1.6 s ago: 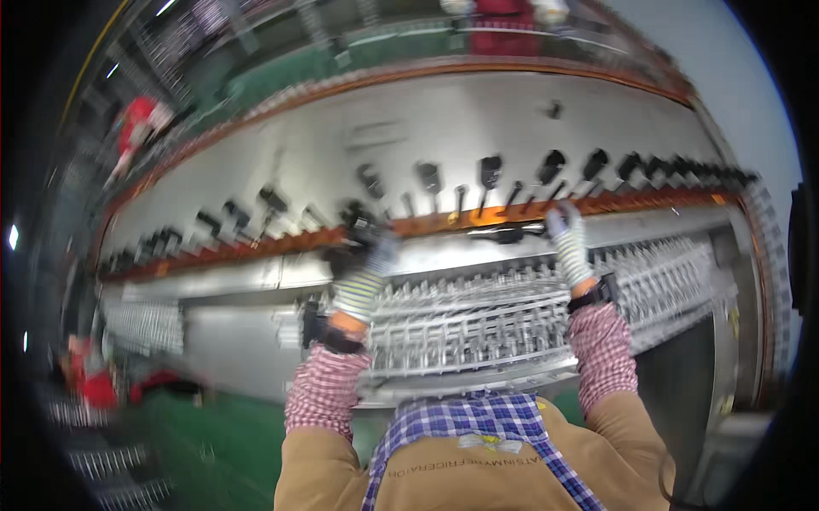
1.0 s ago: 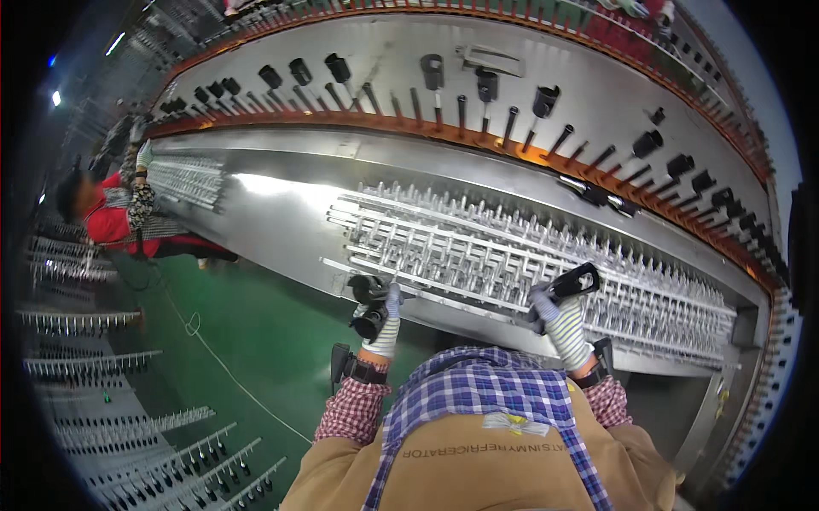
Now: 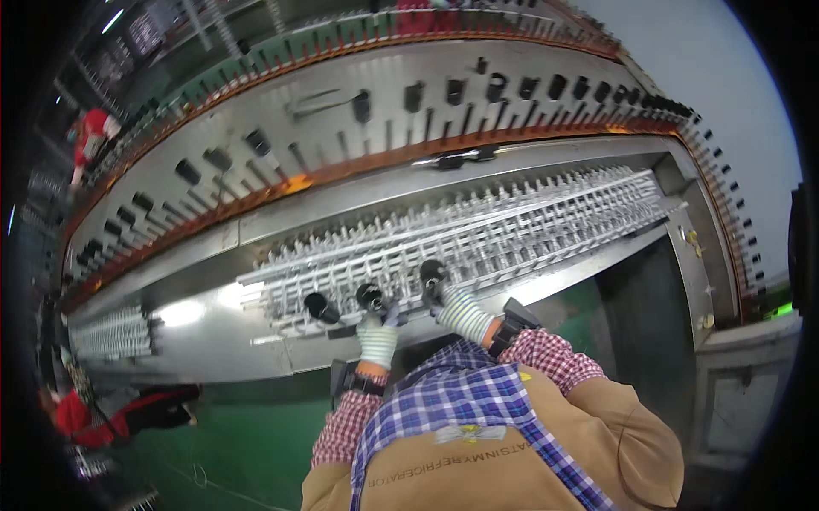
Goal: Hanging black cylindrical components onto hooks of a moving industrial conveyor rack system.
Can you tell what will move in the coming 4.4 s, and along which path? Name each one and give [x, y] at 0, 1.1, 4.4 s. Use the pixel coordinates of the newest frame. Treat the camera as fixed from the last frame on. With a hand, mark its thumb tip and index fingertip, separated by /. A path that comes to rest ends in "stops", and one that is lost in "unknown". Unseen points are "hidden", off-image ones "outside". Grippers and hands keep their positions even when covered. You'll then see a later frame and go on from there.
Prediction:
long metal peg rack: [467, 291] [508, 283] [512, 271]
black cylindrical component: hidden [537, 129] [469, 266]
left hand: [397, 303]/[388, 314] [374, 320]/[366, 315] [426, 291]/[411, 287]
right hand: [434, 308]/[436, 290] [501, 120]/[495, 120] [565, 258]/[557, 251]

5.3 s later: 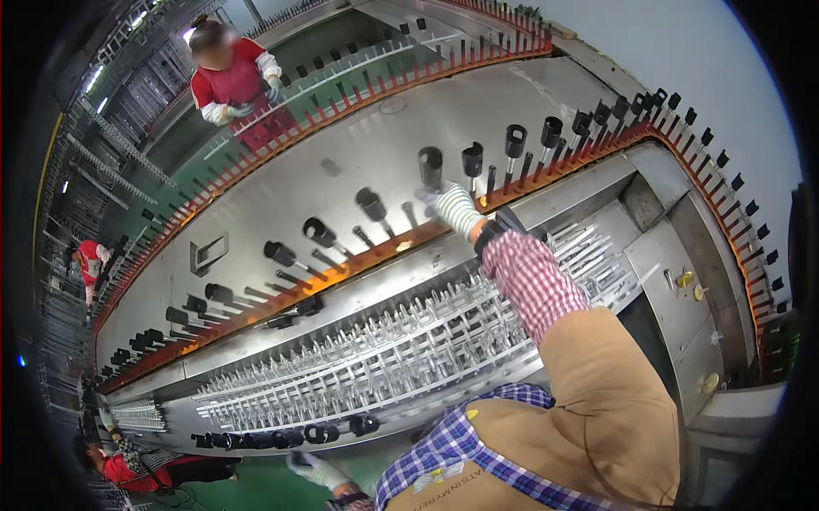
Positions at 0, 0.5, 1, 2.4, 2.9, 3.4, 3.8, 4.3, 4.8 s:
long metal peg rack: [442, 402] [451, 408] [405, 404] [424, 412] [432, 418] [407, 404] [411, 399] [402, 390] [415, 409]
black cylindrical component: hidden [549, 130] [425, 380] [395, 407] stops
black cylindrical component: [431, 166] [551, 155] [445, 411] [441, 393] stops
black cylindrical component: hidden hidden hidden hidden [618, 122] [547, 334] [493, 372] [484, 365] [484, 365]
black cylindrical component: hidden hidden hidden [547, 132] [613, 148] [569, 361] [507, 401] [528, 355] [546, 343]
left hand: [304, 454]/[291, 453] [387, 422]/[377, 419] [392, 410]/[385, 414] [373, 433]/[351, 436] [373, 420]/[380, 418] [406, 394]/[398, 388] [407, 390]/[402, 387] [392, 382]/[395, 383] [436, 415]/[421, 413]
right hand: [428, 199]/[435, 194] [540, 149]/[543, 151] [444, 389]/[433, 391] [531, 140]/[530, 143] [616, 137]/[608, 137] [542, 355]/[525, 359] [500, 376]/[491, 375] [526, 381]/[517, 364] [626, 169]/[624, 169]

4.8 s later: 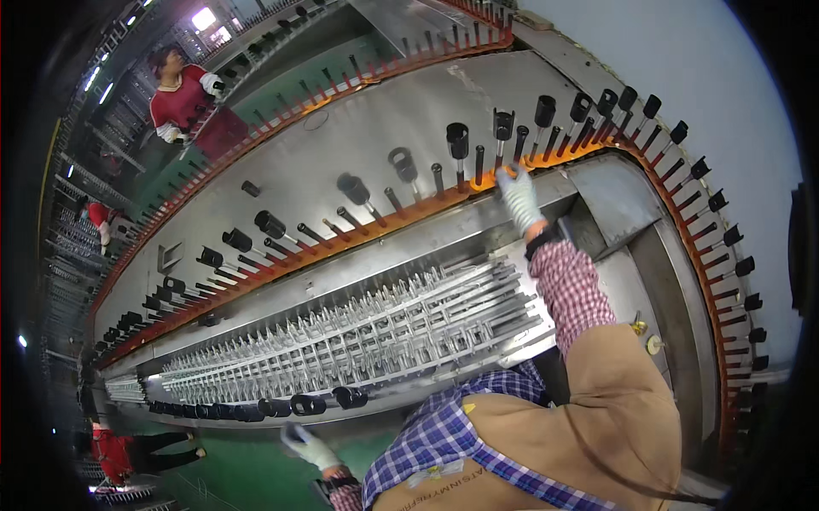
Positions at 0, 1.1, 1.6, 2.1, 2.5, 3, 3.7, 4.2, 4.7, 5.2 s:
long metal peg rack: [279, 420] [268, 402] [283, 389] [286, 386] [235, 382] [229, 438] hidden hidden hidden hidden
black cylindrical component: hidden [491, 255] [425, 353] [452, 341] hidden hidden hidden hidden hidden hidden
black cylindrical component: [504, 124] [507, 281] [422, 397] [491, 331] hidden hidden hidden hidden hidden hidden
left hand: [296, 427]/[287, 425] [367, 388]/[367, 385] [307, 405]/[306, 399] [206, 377]/[224, 368] [224, 378]/[224, 374] [244, 451]/[240, 452] outside outside outside [180, 399]/[185, 396]
right hand: [496, 172]/[499, 172] [472, 290]/[469, 294] [423, 371]/[418, 369] [483, 365]/[486, 351] [433, 305]/[449, 276] [184, 397]/[183, 392] unknown

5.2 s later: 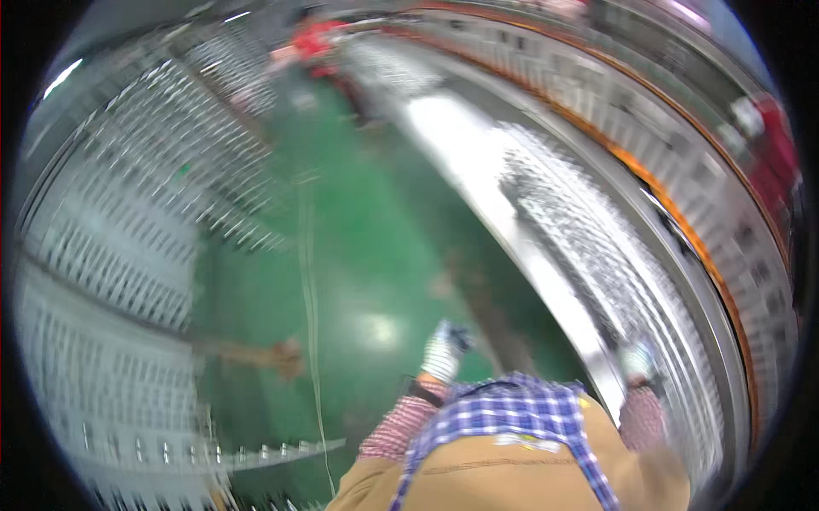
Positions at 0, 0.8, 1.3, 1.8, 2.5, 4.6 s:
long metal peg rack: hidden [610, 303] [651, 313] [598, 312] [594, 287] [572, 270]
left hand: [453, 324]/[465, 330] [546, 169]/[553, 162] [510, 147]/[513, 146] [515, 165]/[521, 166] [551, 163]/[551, 164] [514, 171]/[511, 180]
right hand: [632, 355]/[641, 350] [614, 329]/[614, 334] [674, 357]/[674, 334] [651, 406]/[652, 396] [645, 418]/[640, 421] [591, 248]/[585, 256]

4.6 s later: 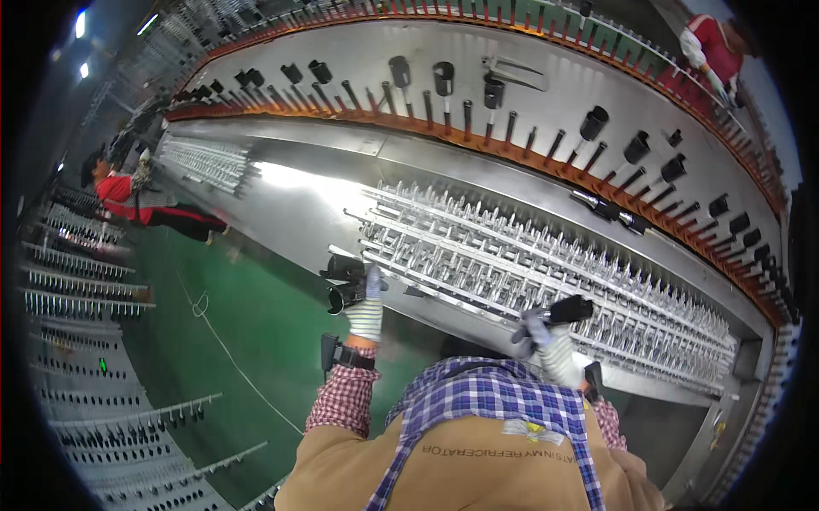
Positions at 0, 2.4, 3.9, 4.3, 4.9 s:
long metal peg rack: [512, 322] [564, 350] [566, 343] [604, 357] [610, 375]
black cylindrical component: [343, 268] [393, 241] stops
black cylindrical component: [346, 298] [438, 261] stops
black cylindrical component: [571, 310] [482, 281] stops
black cylindrical component: hidden [743, 255] [529, 300] stops
black cylindrical component: hidden [736, 278] [555, 311] [570, 313] [570, 313]
black cylindrical component: hidden hidden hidden [720, 220] [741, 286]
left hand: [377, 269]/[380, 276] [464, 290]/[453, 291] [459, 276]/[452, 275] [511, 331]/[495, 314] [512, 310]/[505, 305]
right hand: [535, 317]/[528, 319] [716, 251]/[711, 246] [532, 326]/[531, 317] [690, 253]/[697, 251] [741, 271]/[739, 272]

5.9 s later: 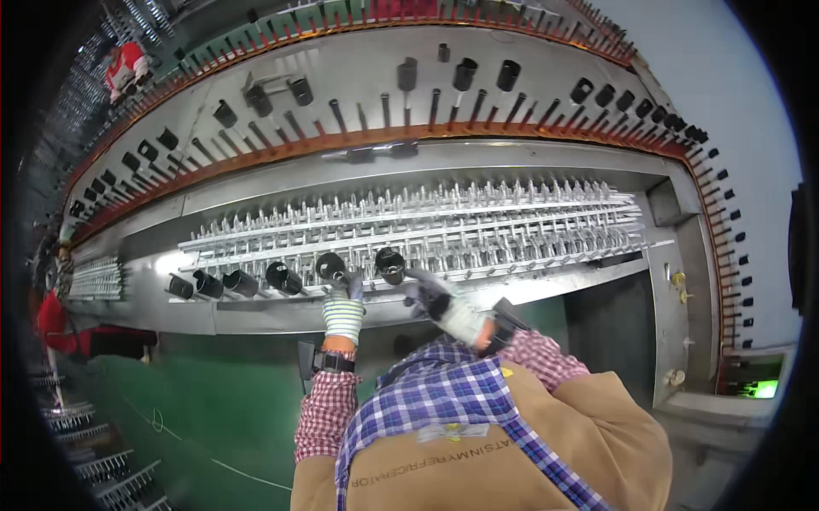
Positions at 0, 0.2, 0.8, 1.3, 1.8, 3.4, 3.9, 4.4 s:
long metal peg rack: [422, 281] [424, 279] [445, 293] [480, 293] [476, 307] [445, 285] [478, 292] [503, 289]
black cylindrical component: [436, 304] [455, 251] [429, 276] [429, 276] [429, 276] [429, 276] hidden hidden
black cylindrical component: hidden hidden hidden [661, 120] [656, 129] [451, 271] [451, 271] hidden
black cylindrical component: hidden hidden [605, 100] [654, 152] [647, 149] [493, 268] stops
black cylindrical component: hidden hidden hidden hidden hidden [647, 120] [672, 168] [683, 165]
left hand: [360, 279]/[343, 287] [363, 277]/[340, 277] [323, 305]/[308, 293] [393, 295]/[379, 288] [409, 285]/[402, 288] [387, 291]/[376, 280] [436, 290]/[420, 288] [488, 271]/[474, 267]
right hand: [424, 299]/[412, 273] [437, 268]/[437, 276] [586, 135]/[588, 135] [643, 131]/[636, 132] [636, 126]/[630, 122] [627, 145]/[629, 146] [661, 148]/[657, 151] [679, 154]/[674, 146]

